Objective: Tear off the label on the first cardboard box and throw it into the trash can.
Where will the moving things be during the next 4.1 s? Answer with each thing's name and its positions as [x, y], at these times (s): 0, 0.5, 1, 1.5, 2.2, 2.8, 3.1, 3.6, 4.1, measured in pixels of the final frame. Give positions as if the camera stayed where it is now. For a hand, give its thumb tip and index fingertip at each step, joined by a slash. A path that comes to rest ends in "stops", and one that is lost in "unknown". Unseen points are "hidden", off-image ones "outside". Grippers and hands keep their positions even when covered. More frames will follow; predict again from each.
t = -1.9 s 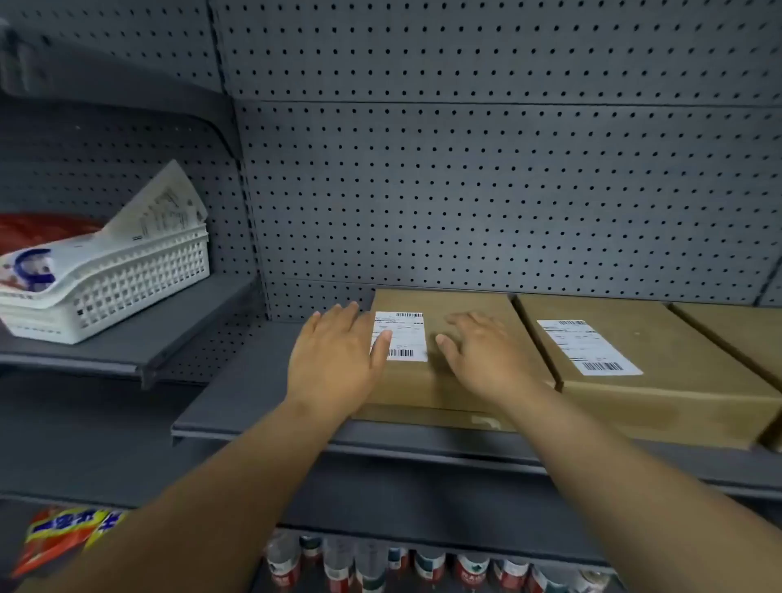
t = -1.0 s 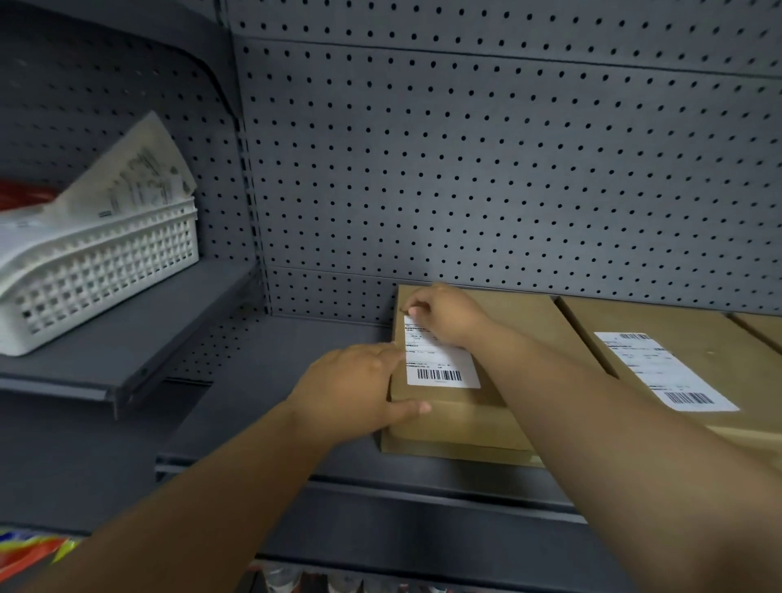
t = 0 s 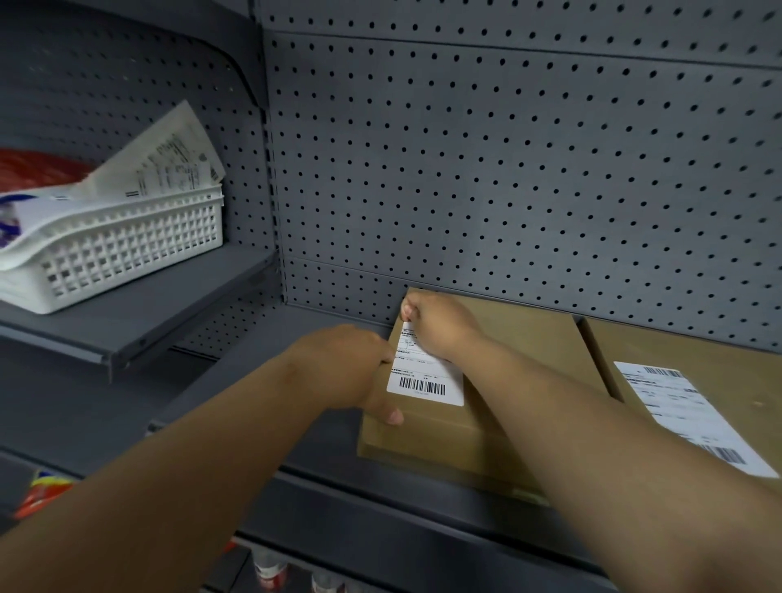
left hand: [407, 417]/[409, 366] [407, 417]/[410, 364] [407, 417]/[405, 364] [404, 419]/[401, 363] [402, 419]/[392, 364] [401, 418]/[400, 371] [402, 423]/[397, 367] [452, 308]/[444, 276] [388, 287]/[378, 312]
right hand: [421, 314]/[413, 325] [417, 297]/[405, 309] [416, 318]/[410, 321] [405, 332]/[399, 312] [406, 320]/[416, 337] [439, 318]/[434, 325] [574, 271]/[563, 281] [472, 270]/[458, 281] [467, 367]/[458, 355]

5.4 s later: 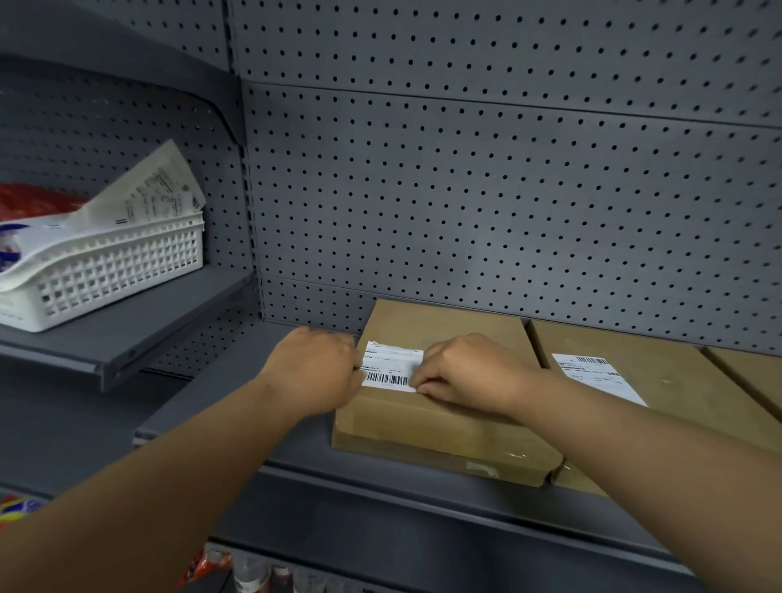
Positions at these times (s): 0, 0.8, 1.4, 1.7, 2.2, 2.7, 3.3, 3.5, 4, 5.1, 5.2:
white barcode shipping label: [391, 368] [383, 365] [399, 340] [436, 285] [392, 297] [366, 291] [328, 291] [332, 300] [342, 307] [337, 320] [337, 323]
left hand: [361, 357]/[354, 364] [359, 367]/[371, 360] [360, 370]/[367, 357] [359, 371]/[365, 362] [407, 304]/[385, 248] [355, 286]/[375, 285] [343, 299]/[335, 294] [344, 307]/[329, 305] [344, 306]/[323, 302] [331, 336]/[318, 321] [335, 341]/[318, 322]
right hand: [414, 378]/[401, 378] [400, 381]/[400, 381] [419, 322]/[418, 329] [468, 282]/[457, 282] [415, 296]/[414, 297] [435, 307]/[431, 319] [403, 329]/[402, 337] [368, 347]/[367, 349] [404, 334]/[406, 339] [416, 325]/[418, 335] [384, 332]/[386, 341]

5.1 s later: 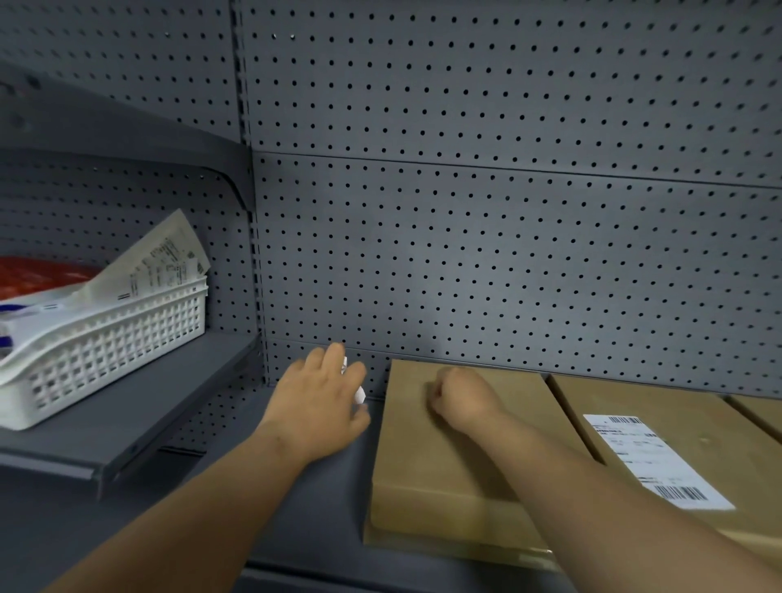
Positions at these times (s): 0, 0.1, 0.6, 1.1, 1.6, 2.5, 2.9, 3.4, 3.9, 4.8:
white barcode shipping label: [357, 391] [357, 394] [360, 374] [365, 393] [360, 397] [343, 399] [367, 387] [589, 404] outside outside
left hand: [354, 412]/[338, 395] [357, 416]/[339, 397] [360, 400]/[346, 386] [361, 411]/[348, 396] [349, 418]/[336, 406] [338, 415]/[323, 403] [361, 409]/[347, 396] [629, 394]/[593, 379] outside outside
right hand: [438, 390]/[440, 400] [407, 401]/[408, 410] [407, 437]/[406, 437] [463, 424]/[464, 428] [416, 455]/[413, 459] [417, 412]/[418, 415] [456, 446]/[457, 452] [728, 423]/[725, 434] outside outside

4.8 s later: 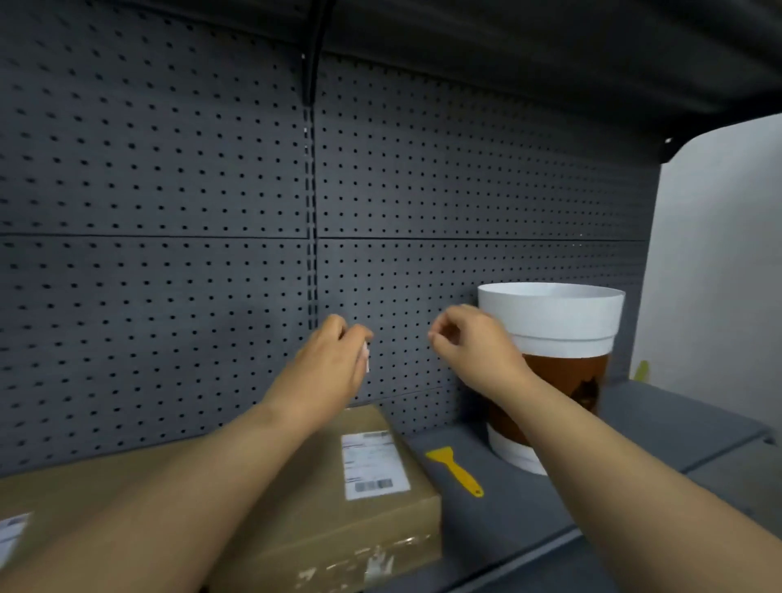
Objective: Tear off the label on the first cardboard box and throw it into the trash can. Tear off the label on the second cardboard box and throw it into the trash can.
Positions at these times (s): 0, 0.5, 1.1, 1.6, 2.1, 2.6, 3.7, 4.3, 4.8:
white barcode shipping label: [365, 357] [543, 243] [539, 300] hidden hidden hidden hidden hidden hidden
left hand: [367, 338]/[372, 325] [539, 229]/[537, 221] [561, 265]/[546, 269] [557, 253]/[541, 276] [434, 291]/[415, 312] [143, 434]/[116, 451] outside outside outside
right hand: [428, 331]/[431, 337] [589, 245]/[589, 253] [609, 254]/[609, 259] [603, 260]/[603, 265] [469, 289]/[473, 296] [217, 407]/[221, 417] outside/[7, 546] outside outside

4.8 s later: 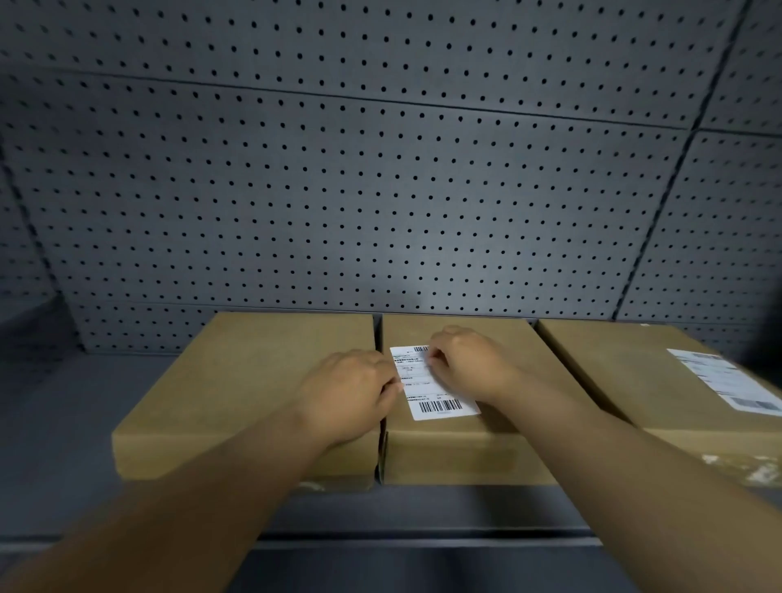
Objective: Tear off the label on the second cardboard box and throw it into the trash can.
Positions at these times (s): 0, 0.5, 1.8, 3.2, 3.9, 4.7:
right hand: [430, 354]/[430, 358] [396, 334]/[394, 344] [394, 337]/[395, 350] [400, 342]/[398, 346] [393, 347]/[391, 352] [410, 344]/[410, 351]

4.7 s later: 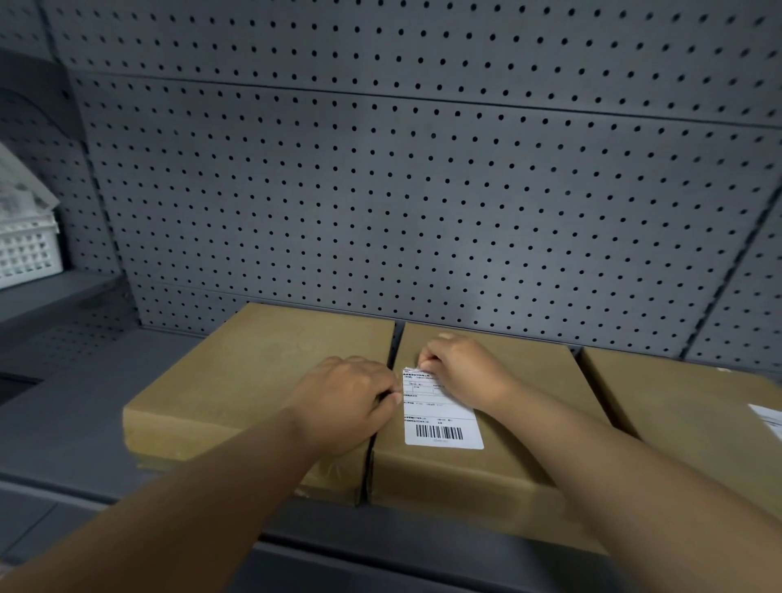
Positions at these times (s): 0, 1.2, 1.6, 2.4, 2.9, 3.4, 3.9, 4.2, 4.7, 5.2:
white barcode shipping label: [439, 410] [439, 410] [439, 410] [439, 410] [439, 410] [436, 407] [434, 399] [427, 398] [432, 388] [459, 392]
left hand: [399, 390]/[401, 390] [414, 388]/[393, 396] [447, 316]/[461, 325] [390, 390]/[385, 397] [396, 397]/[389, 410] [393, 390]/[380, 401] [398, 393]/[392, 398] [392, 394]/[389, 400] [390, 408]/[385, 422] [396, 398]/[387, 414]
right hand: [423, 357]/[424, 365] [570, 318]/[567, 329] [453, 341]/[448, 346] [484, 442]/[470, 437] [483, 441]/[485, 449] [475, 425]/[475, 431] [449, 406]/[450, 411] [444, 408]/[446, 413] [398, 423]/[403, 421] [475, 362]/[480, 378]

